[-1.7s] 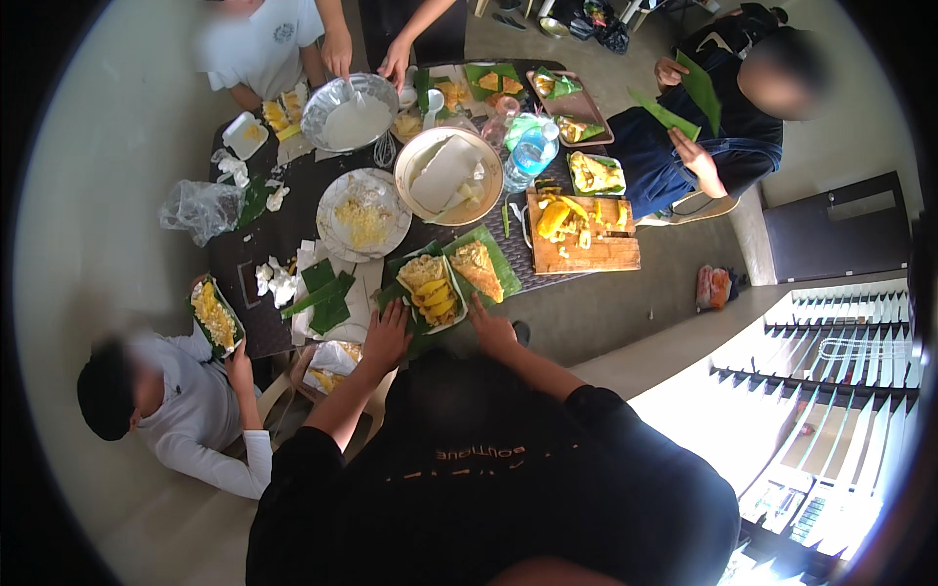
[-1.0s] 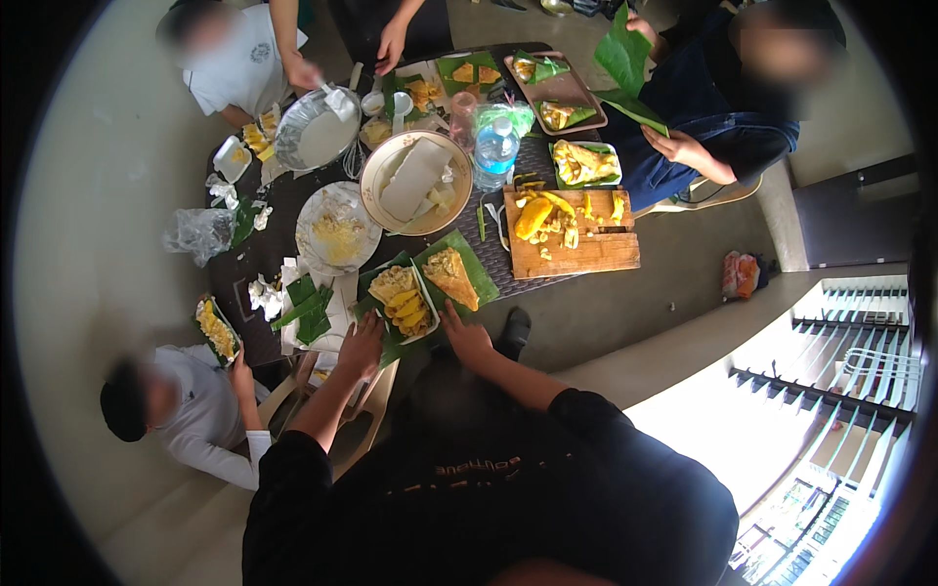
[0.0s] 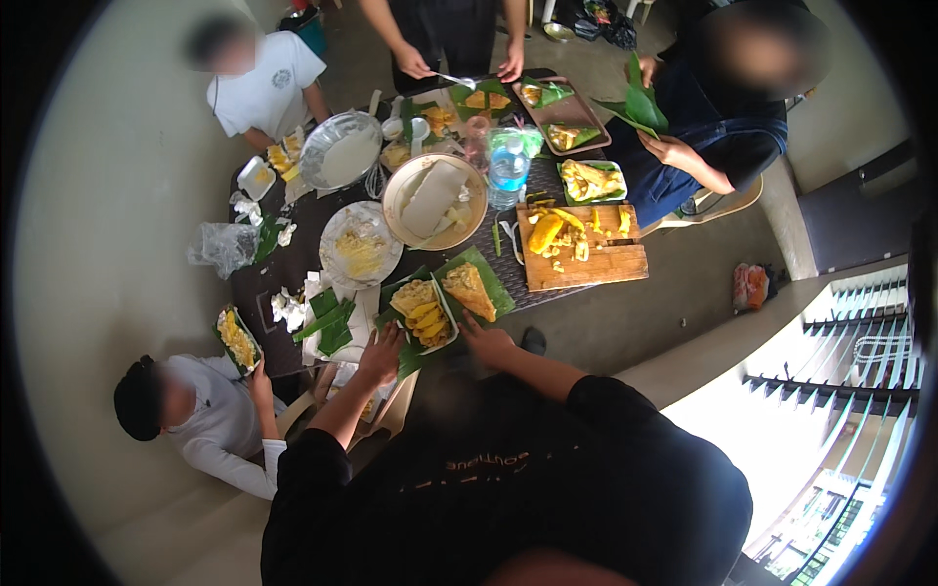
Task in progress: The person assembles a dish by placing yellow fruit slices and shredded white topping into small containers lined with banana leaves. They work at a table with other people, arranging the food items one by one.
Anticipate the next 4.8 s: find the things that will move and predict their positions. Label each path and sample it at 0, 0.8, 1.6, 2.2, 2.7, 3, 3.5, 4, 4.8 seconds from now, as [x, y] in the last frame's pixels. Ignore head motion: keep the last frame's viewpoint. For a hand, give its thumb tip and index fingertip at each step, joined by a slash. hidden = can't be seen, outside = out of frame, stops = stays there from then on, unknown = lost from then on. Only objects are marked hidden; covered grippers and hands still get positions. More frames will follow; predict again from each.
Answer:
left hand: [393, 359]/[401, 329] [405, 348]/[411, 324] [407, 348]/[411, 322] [408, 347]/[411, 321] [407, 344]/[411, 321] [405, 343]/[409, 321] [401, 345]/[406, 322] [401, 358]/[403, 336] [407, 357]/[405, 333]
right hand: [484, 350]/[460, 324] [497, 364]/[471, 324] [490, 359]/[475, 328] [487, 360]/[474, 328] [483, 361]/[472, 326] [478, 358]/[471, 325] [477, 356]/[470, 324] [476, 355]/[470, 318] [489, 347]/[471, 314]

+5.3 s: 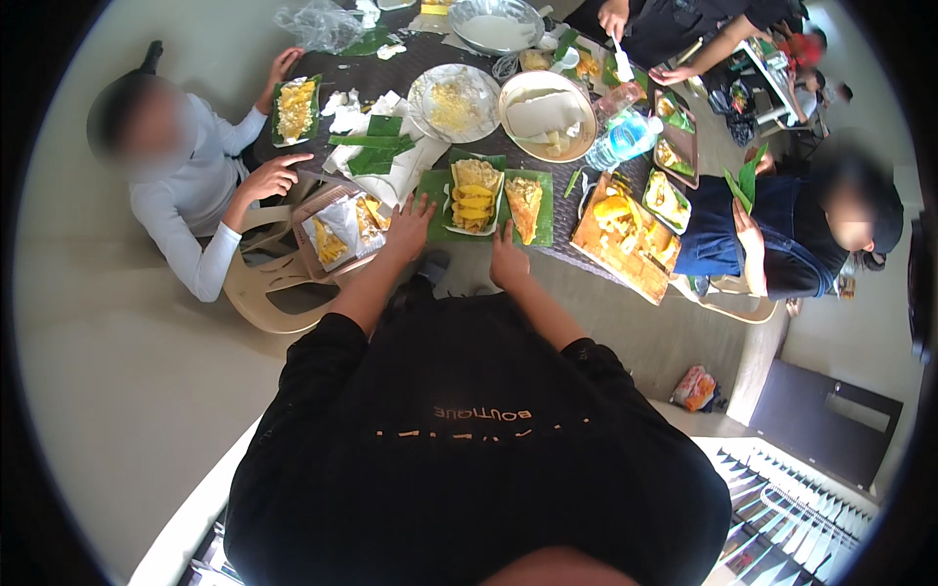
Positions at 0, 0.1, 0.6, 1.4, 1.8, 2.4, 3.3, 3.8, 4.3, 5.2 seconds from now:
left hand: [418, 230]/[433, 205] [419, 229]/[433, 204] [421, 226]/[434, 205] [424, 218]/[442, 199] [442, 212]/[447, 205] [429, 218]/[433, 197] [417, 216]/[430, 195] [391, 213]/[409, 192] stops
right hand: [501, 265]/[499, 225] [502, 265]/[499, 225] [504, 268]/[500, 229] [489, 249]/[499, 236] [491, 231]/[498, 229] [490, 249]/[500, 225] [488, 256]/[494, 225] [475, 245]/[477, 219] stops

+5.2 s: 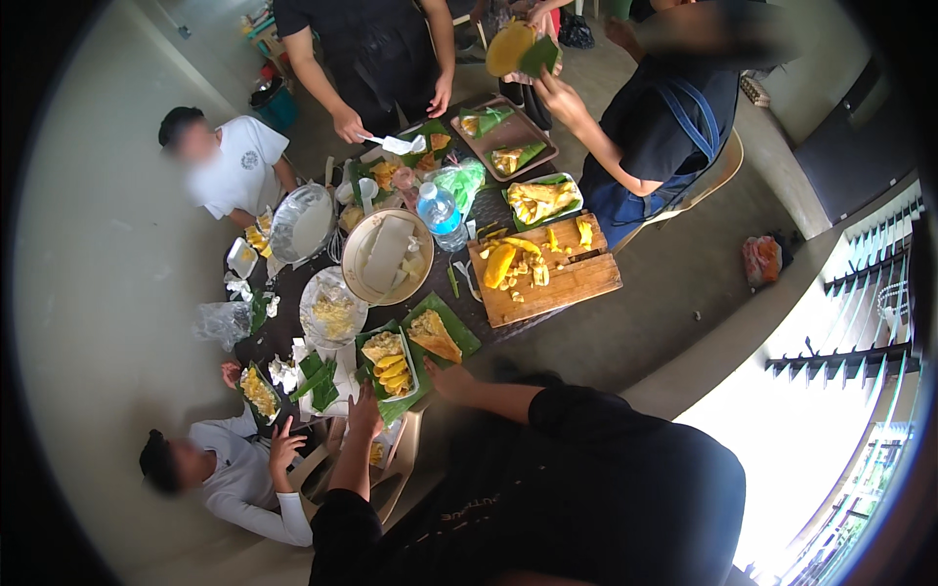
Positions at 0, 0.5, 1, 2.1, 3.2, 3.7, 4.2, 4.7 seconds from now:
left hand: [373, 414]/[370, 383] [375, 415]/[370, 384] [374, 415]/[373, 386] [383, 418]/[379, 384] [387, 411]/[383, 381] [393, 400]/[386, 376] [396, 394]/[391, 375] [397, 392]/[398, 376]
right hand: [443, 380]/[426, 364] [450, 379]/[429, 366] [460, 381]/[435, 362] [461, 381]/[435, 361] [457, 372]/[434, 356] [463, 371]/[440, 354] [477, 368]/[454, 350] [477, 382]/[456, 353]

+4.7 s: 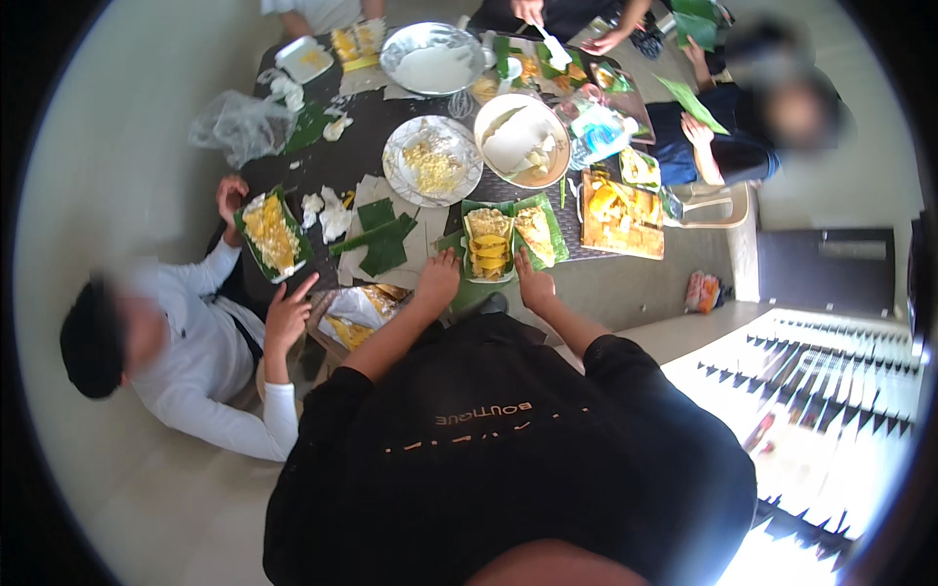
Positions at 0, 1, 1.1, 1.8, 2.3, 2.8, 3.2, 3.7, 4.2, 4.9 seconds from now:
left hand: [452, 274]/[454, 258] [432, 288]/[442, 265] [430, 288]/[441, 266] [417, 284]/[427, 265] [439, 274]/[449, 260] [440, 273]/[448, 260] [423, 278]/[437, 264] [404, 274]/[417, 266] [403, 275]/[412, 265] [426, 277]/[441, 260]
right hand: [530, 288]/[519, 254] [522, 300]/[504, 254] [522, 299]/[503, 254] [506, 285]/[493, 256] [511, 293]/[505, 257] [512, 291]/[505, 256] [509, 289]/[493, 255] [510, 289]/[487, 256] [509, 293]/[485, 258] [518, 305]/[502, 254]

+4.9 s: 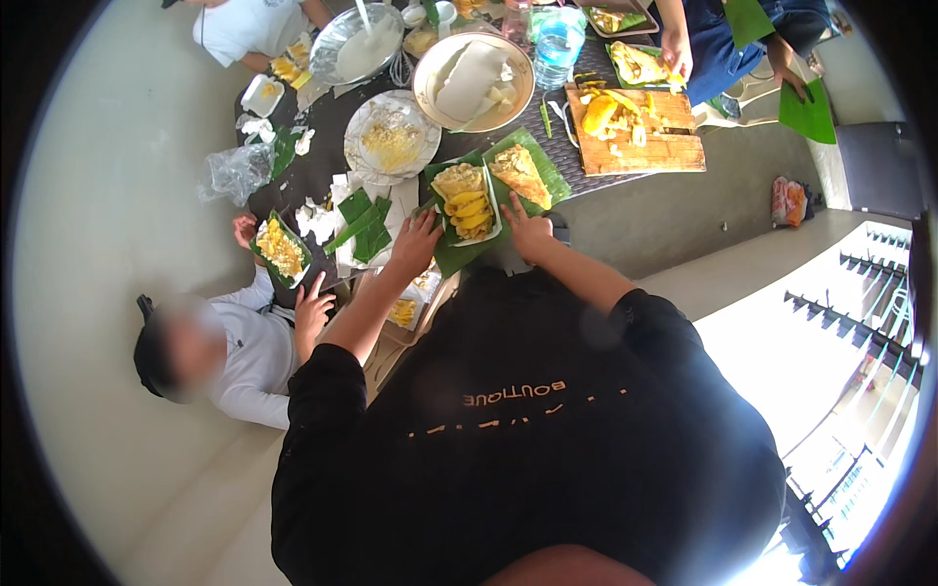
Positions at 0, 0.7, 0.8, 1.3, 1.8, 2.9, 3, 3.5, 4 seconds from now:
left hand: [427, 248]/[440, 227] [440, 240]/[446, 221] [440, 241]/[447, 222] [434, 246]/[443, 222] [424, 264]/[424, 229] [443, 261]/[435, 230] [446, 256]/[441, 227] [456, 253]/[455, 229] [459, 253]/[458, 226]
right hand: [534, 256]/[504, 205] [528, 266]/[512, 203] [525, 267]/[512, 203] [523, 243]/[505, 202] [529, 244]/[497, 215] [532, 236]/[507, 204] [533, 247]/[512, 202] [526, 247]/[523, 202] [511, 212]/[523, 196]

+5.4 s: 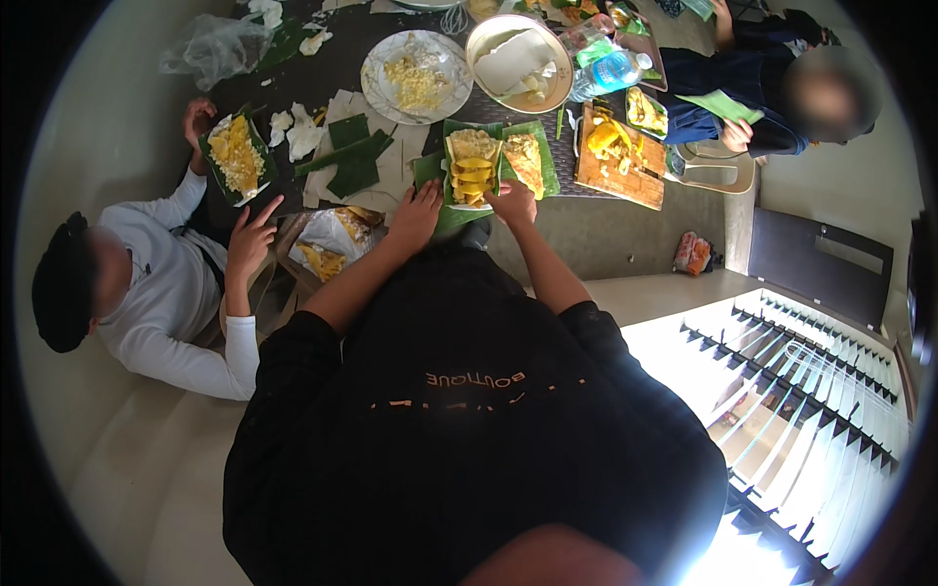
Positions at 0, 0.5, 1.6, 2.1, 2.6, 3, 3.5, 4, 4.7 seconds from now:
left hand: [430, 215]/[439, 192] [429, 218]/[438, 192] [424, 220]/[435, 193] [419, 219]/[425, 191] [400, 236]/[402, 199] [404, 238]/[403, 197] [405, 231]/[404, 196] [415, 223]/[420, 198] [426, 209]/[432, 191]
right hand: [486, 193]/[501, 185] [494, 194]/[505, 186] [494, 195]/[503, 191] [499, 212]/[493, 194] [490, 224]/[478, 199] [493, 217]/[476, 194] [491, 218]/[477, 194] [496, 246]/[492, 199] [491, 246]/[498, 192]

